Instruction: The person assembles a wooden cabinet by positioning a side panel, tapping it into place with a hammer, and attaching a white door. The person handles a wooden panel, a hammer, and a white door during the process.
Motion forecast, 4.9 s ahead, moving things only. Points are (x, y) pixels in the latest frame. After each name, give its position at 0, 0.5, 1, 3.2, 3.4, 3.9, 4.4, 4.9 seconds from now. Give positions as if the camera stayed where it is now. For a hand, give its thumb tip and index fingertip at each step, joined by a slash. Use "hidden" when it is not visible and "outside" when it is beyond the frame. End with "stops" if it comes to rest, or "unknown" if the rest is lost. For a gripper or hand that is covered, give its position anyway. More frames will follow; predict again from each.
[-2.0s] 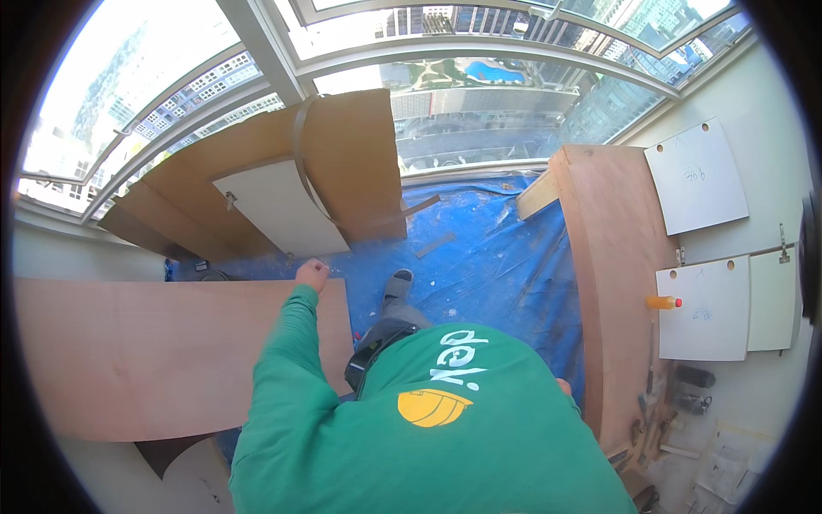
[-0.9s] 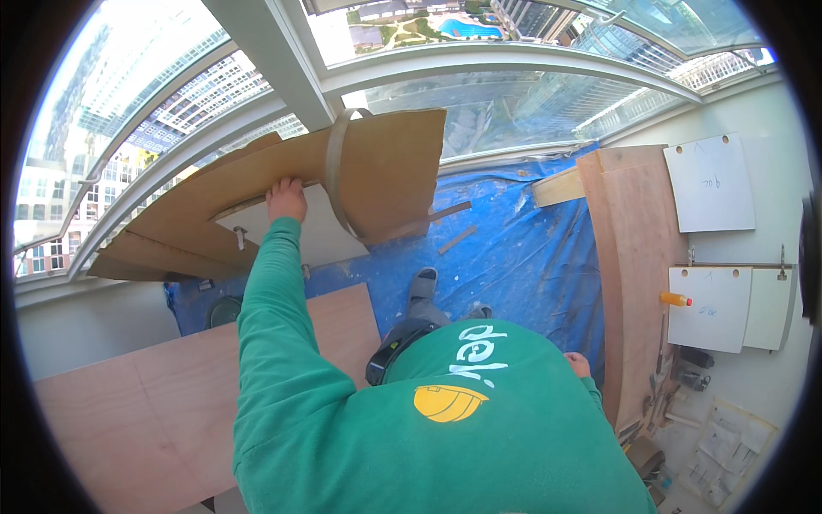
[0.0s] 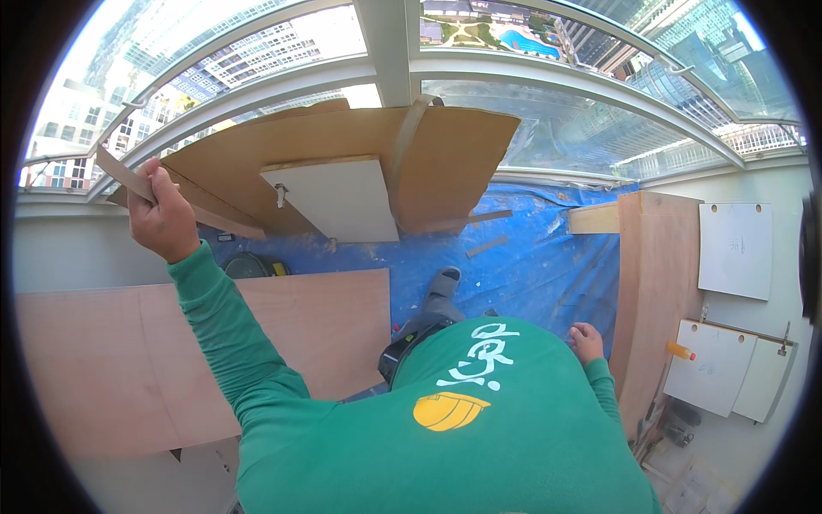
white cabinet door with brown face and hinges: (339, 200) (339, 200) (344, 202) (347, 219) (348, 224) (344, 248) (352, 259) (410, 274)
brown edge banding strip: (184, 208) (485, 208) (582, 293) (565, 384) (566, 381) (558, 383) (560, 381) (551, 384)
left hand: (157, 171)/(153, 162) (488, 185)/(494, 189) (343, 166)/(331, 153) (331, 213)/(326, 192) (327, 221)/(327, 204) (325, 260)/(330, 251) (322, 271)/(327, 262) (367, 283)/(371, 277)
right hand: (572, 329)/(573, 326) (501, 272)/(505, 237) (575, 322)/(580, 317) (553, 399)/(555, 400) (555, 396)/(557, 397) (547, 394)/(549, 395) (549, 394)/(551, 396) (541, 397)/(542, 398)

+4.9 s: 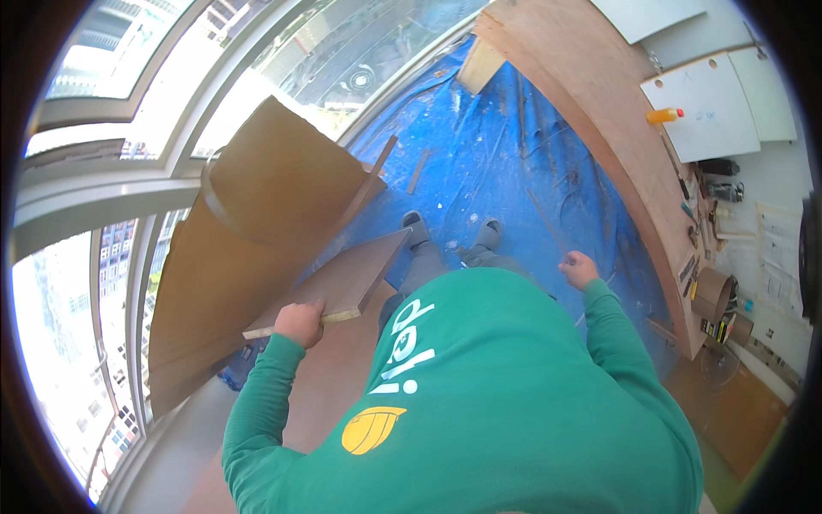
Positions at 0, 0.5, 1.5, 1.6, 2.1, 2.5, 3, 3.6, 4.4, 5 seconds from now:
white cabinet door with brown face and hinges: (340, 281) (423, 256) (590, 182) (592, 181) (601, 165) (591, 166) (598, 175) (599, 174) stops
brown edge banding strip: (561, 245) (571, 273) (593, 311) (594, 312) (577, 327) (606, 309) (614, 313) (618, 307) (641, 286) (623, 306)
left hand: (317, 322)/(317, 313) (381, 294)/(381, 288) (618, 180)/(613, 180) (619, 179)/(615, 179) (627, 166)/(624, 168) (624, 182)/(622, 183) (630, 188)/(627, 187) (634, 184)/(631, 181) (653, 201)/(651, 197) (654, 206)/(650, 205)
right hand: (561, 265)/(564, 264) (568, 290)/(570, 291) (586, 321)/(582, 323) (587, 322)/(583, 324) (571, 329)/(570, 331) (597, 319)/(596, 320) (605, 323)/(604, 325) (610, 319)/(609, 321) (635, 296)/(635, 297) (614, 317)/(614, 319)

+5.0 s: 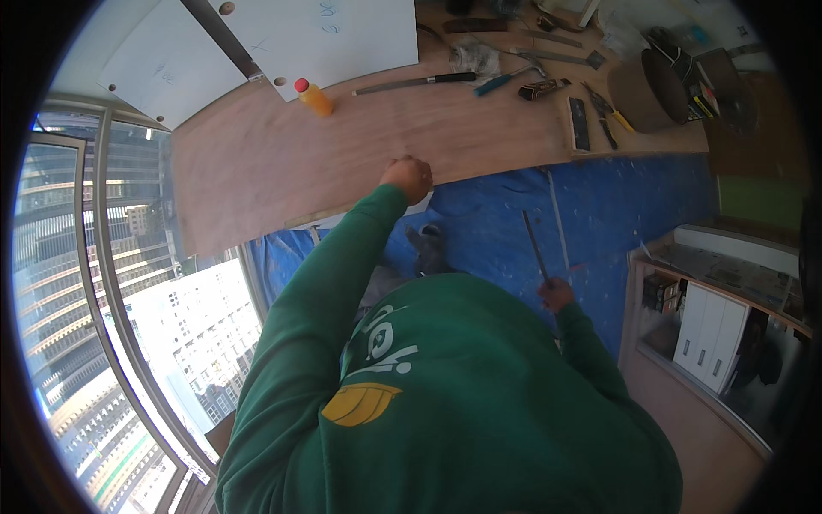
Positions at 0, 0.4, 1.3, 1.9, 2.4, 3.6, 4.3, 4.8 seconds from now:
brown edge banding strip: (541, 265) (542, 261) (515, 208) (484, 195) (431, 196) (400, 195) (374, 196) (375, 196)
left hand: (427, 180)/(425, 182) (427, 171)/(422, 169) (406, 241)/(404, 240) (388, 211)/(387, 200) (351, 234)/(357, 247) (289, 209)/(293, 209) (274, 221)/(276, 220) (279, 220)/(283, 220)
right hand: (537, 289)/(541, 287) (538, 287)/(543, 285) (513, 228)/(517, 215) (494, 214)/(494, 186) (450, 212)/(446, 183) (470, 208)/(467, 184) (454, 174)/(452, 170) (456, 174)/(454, 169)

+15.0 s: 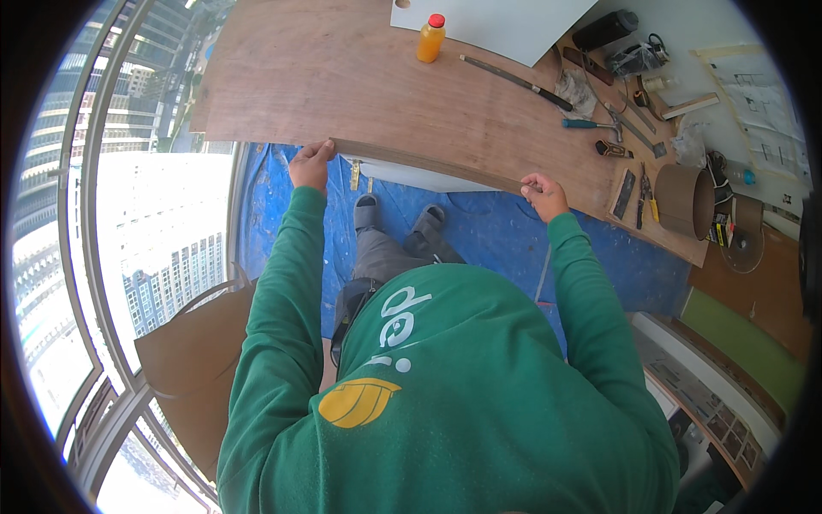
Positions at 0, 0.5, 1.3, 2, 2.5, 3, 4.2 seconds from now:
left hand: (329, 141)/(330, 142) (329, 141)/(329, 143) (363, 158)/(357, 137) (402, 168)/(401, 149) (407, 171)/(408, 150) (436, 175)/(438, 159) (479, 186)/(481, 171)
right hand: (522, 189)/(522, 184) (521, 189)/(521, 184) (522, 196)/(522, 190) (520, 190)/(522, 185) (520, 191)/(521, 187) (520, 191)/(522, 186) (501, 194)/(505, 177)

